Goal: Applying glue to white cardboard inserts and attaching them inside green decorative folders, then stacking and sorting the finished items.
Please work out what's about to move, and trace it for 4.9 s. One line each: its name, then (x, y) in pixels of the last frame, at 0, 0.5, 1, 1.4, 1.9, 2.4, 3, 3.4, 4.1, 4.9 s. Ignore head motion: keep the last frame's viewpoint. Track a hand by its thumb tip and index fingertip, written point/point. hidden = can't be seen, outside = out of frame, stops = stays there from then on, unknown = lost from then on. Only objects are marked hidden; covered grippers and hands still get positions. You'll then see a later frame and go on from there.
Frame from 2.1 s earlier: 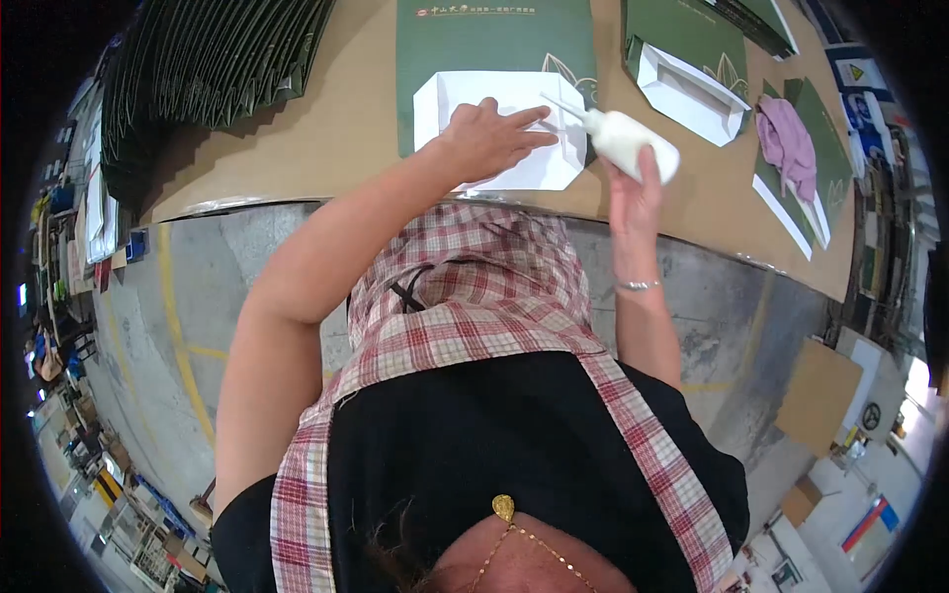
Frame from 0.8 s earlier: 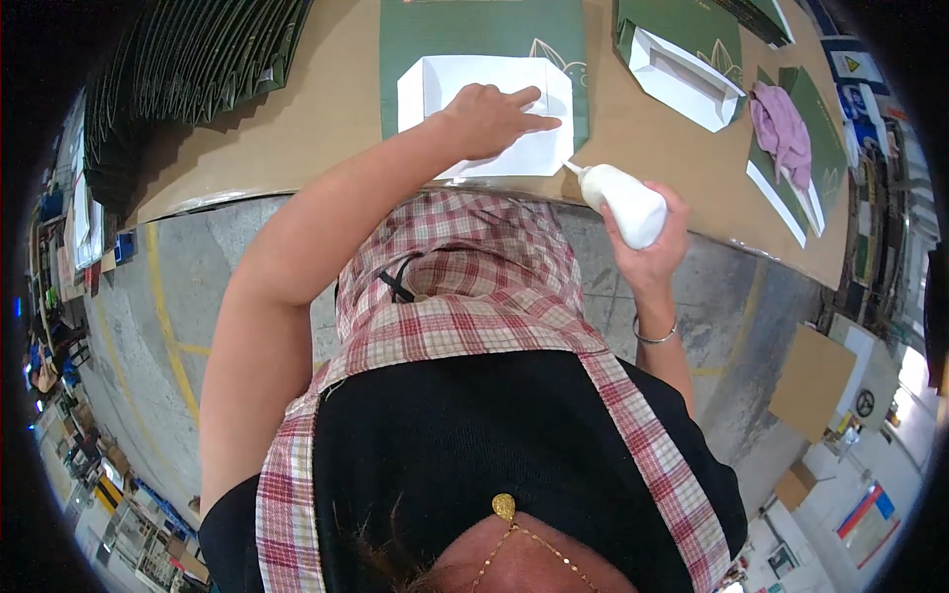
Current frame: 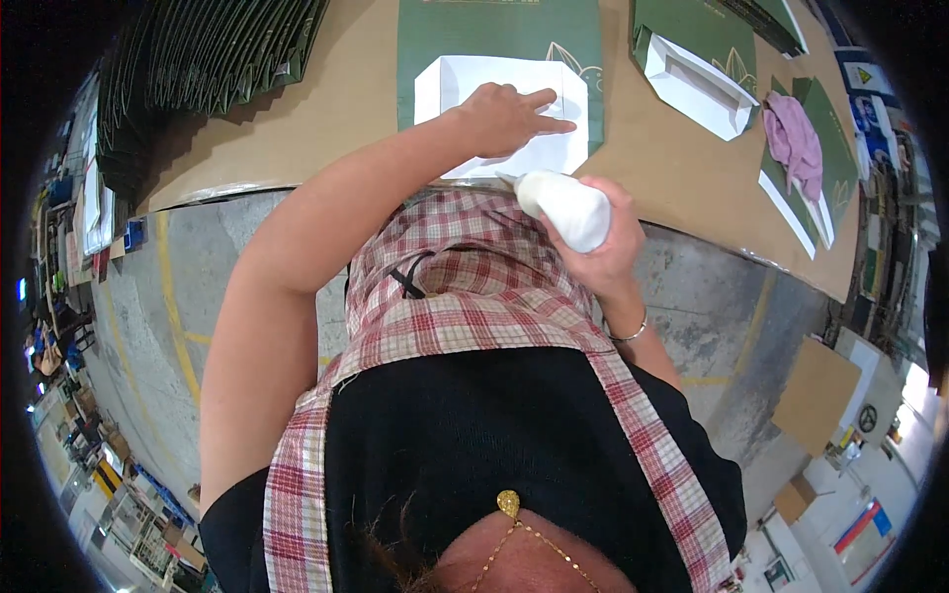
white glue bottle: (564, 208) (729, 200) (716, 190) stops
left hand: (517, 127)/(570, 125) (524, 124)/(568, 124) (519, 136)/(566, 125) (396, 102)/(408, 63) (402, 163)/(430, 126) (413, 187)/(419, 158) (417, 181)/(406, 168) (421, 168)/(413, 159) (498, 199)/(526, 157) (511, 191)/(534, 145)
right hand: (546, 217)/(593, 177) (706, 176)/(734, 161) (596, 113)/(590, 90) (599, 110)/(588, 88) (595, 164)/(584, 128) (583, 211)/(588, 149) (579, 186)/(587, 154) (571, 173)/(588, 148) (539, 130)/(529, 93) (590, 149)/(599, 101)

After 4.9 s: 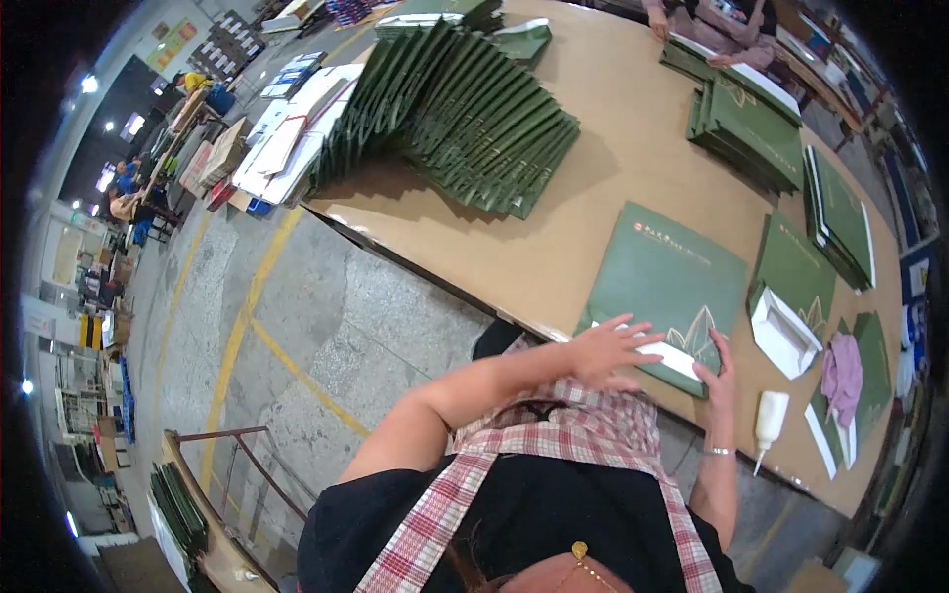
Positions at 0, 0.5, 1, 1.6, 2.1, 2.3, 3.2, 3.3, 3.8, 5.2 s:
white glue bottle: (770, 420) (770, 420) (770, 420) (770, 420) (770, 420) (770, 420) (699, 357) (673, 339) (643, 328) (727, 374)
green paper bag with white bottom flaps: (663, 299) (670, 283) (578, 171) (563, 161) hidden hidden hidden hidden hidden hidden
green paper bag with white bottom flaps: (793, 291) (793, 291) (793, 291) (794, 297) (669, 293) (655, 298) (661, 289) (664, 287) (665, 285) (655, 295)
left hand: (633, 384)/(661, 356) (526, 211)/(535, 196) (527, 195)/(535, 184) (552, 225)/(570, 202) (621, 320)/(654, 289) (583, 317)/(602, 298) (593, 287)/(599, 279) (595, 288)/(600, 280) (595, 290)/(598, 282) (589, 286)/(591, 280)
right hand: (694, 369)/(711, 332) (708, 350)/(726, 304) (579, 206)/(607, 176) (813, 336)/(815, 305) (671, 346)/(670, 329) (673, 362)/(689, 338) (678, 367)/(738, 340) (651, 348)/(707, 320) (636, 337)/(658, 310) (711, 379)/(749, 366)

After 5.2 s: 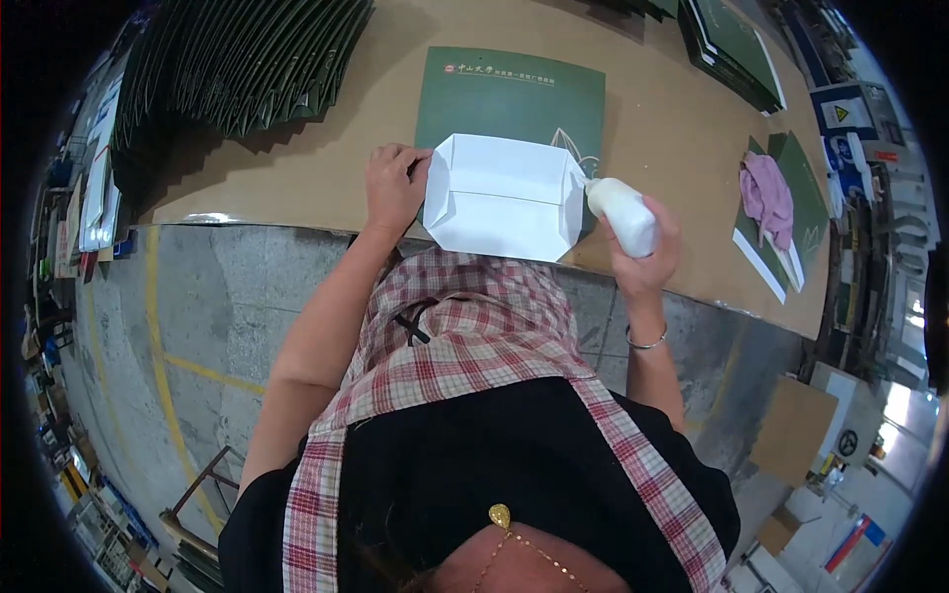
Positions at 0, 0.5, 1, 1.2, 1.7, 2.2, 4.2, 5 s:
white glue bottle: (623, 213) (623, 214) (648, 223) (593, 218) (517, 211) (509, 207) (639, 233) (629, 191)
green paper bag with white bottom flaps: (510, 145) (510, 145) (517, 118) (517, 117) (512, 114) (515, 113) (513, 120) (511, 122)
left hand: (426, 161)/(426, 154) (426, 163)/(428, 156) (443, 137)/(438, 133) (449, 164)/(442, 156) (439, 183)/(441, 176) (440, 182)/(443, 176) (434, 181)/(437, 173) (536, 195)/(562, 185)
right hand: (605, 223)/(649, 200) (606, 221)/(643, 196) (621, 232)/(691, 215) (570, 232)/(634, 202) (498, 226)/(535, 183) (490, 223)/(520, 177) (632, 236)/(667, 211) (645, 196)/(641, 179)

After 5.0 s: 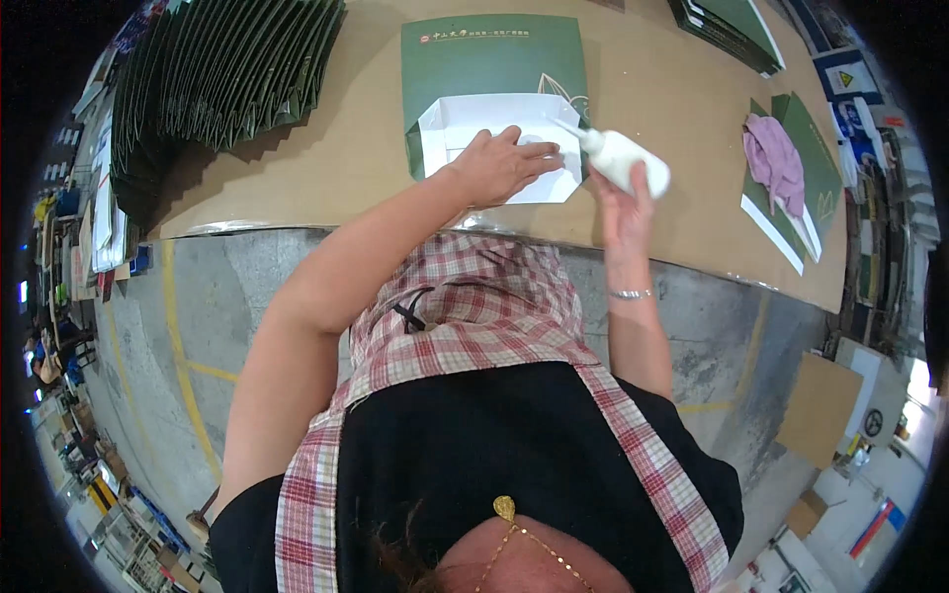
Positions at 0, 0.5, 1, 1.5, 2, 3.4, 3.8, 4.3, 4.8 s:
white glue bottle: (626, 162) (638, 208) (625, 215) (612, 229) (578, 233) (708, 222) (699, 218) stops
left hand: (529, 174)/(555, 161) (525, 172)/(555, 162) (523, 172)/(554, 162) (508, 163)/(554, 161) (510, 162)/(557, 162) (511, 162)/(560, 164) (509, 160)/(557, 163) (515, 169)/(558, 156) (408, 175)/(436, 146)
right hand: (641, 164)/(636, 148) (623, 212)/(670, 190) (612, 219)/(649, 196) (599, 232)/(636, 208) (567, 238)/(598, 208) (703, 211)/(724, 185) (681, 213)/(697, 185) (583, 143)/(571, 106) (599, 161)/(572, 140)

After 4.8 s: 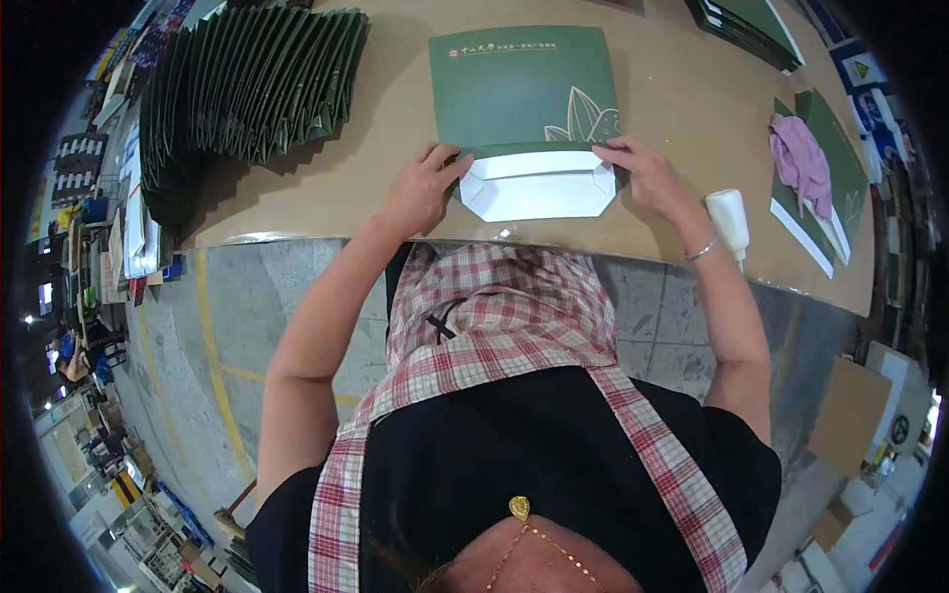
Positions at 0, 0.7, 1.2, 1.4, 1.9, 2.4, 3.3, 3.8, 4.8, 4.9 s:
green paper bag with white bottom flaps: (526, 117) (539, 153) (540, 152) (542, 152) (547, 152) (543, 142) (544, 133) (533, 136) (552, 143) (549, 133)
left hand: (440, 186)/(467, 157) (457, 247)/(460, 222) (457, 244)/(455, 226) (459, 243)/(455, 229) (471, 230)/(497, 204) (534, 254)/(552, 207) (550, 218)/(555, 185) (522, 208)/(528, 171) (442, 146)/(455, 175) (418, 141)/(450, 127)
right hand: (627, 169)/(599, 149) (620, 260)/(605, 206) (618, 261)/(607, 208) (618, 262)/(609, 209) (605, 229)/(618, 201) (562, 257)/(530, 213) (532, 191)/(523, 155) (519, 188)/(507, 151) (535, 205)/(529, 167) (533, 194)/(526, 158)

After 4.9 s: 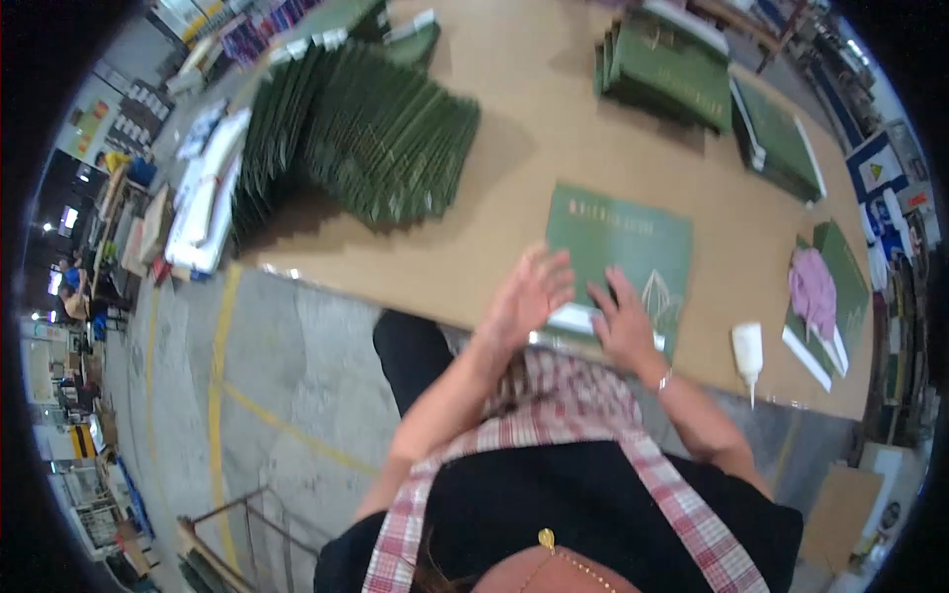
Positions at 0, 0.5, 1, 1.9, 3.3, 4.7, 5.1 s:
left hand: (518, 256)/(546, 250) (534, 281)/(556, 281) (546, 294)/(557, 305) (601, 303)/(592, 310) (599, 298)/(590, 309) stops
right hand: (595, 320)/(595, 288) (589, 329)/(588, 299) (595, 325)/(594, 293) (591, 304)/(597, 311) stops

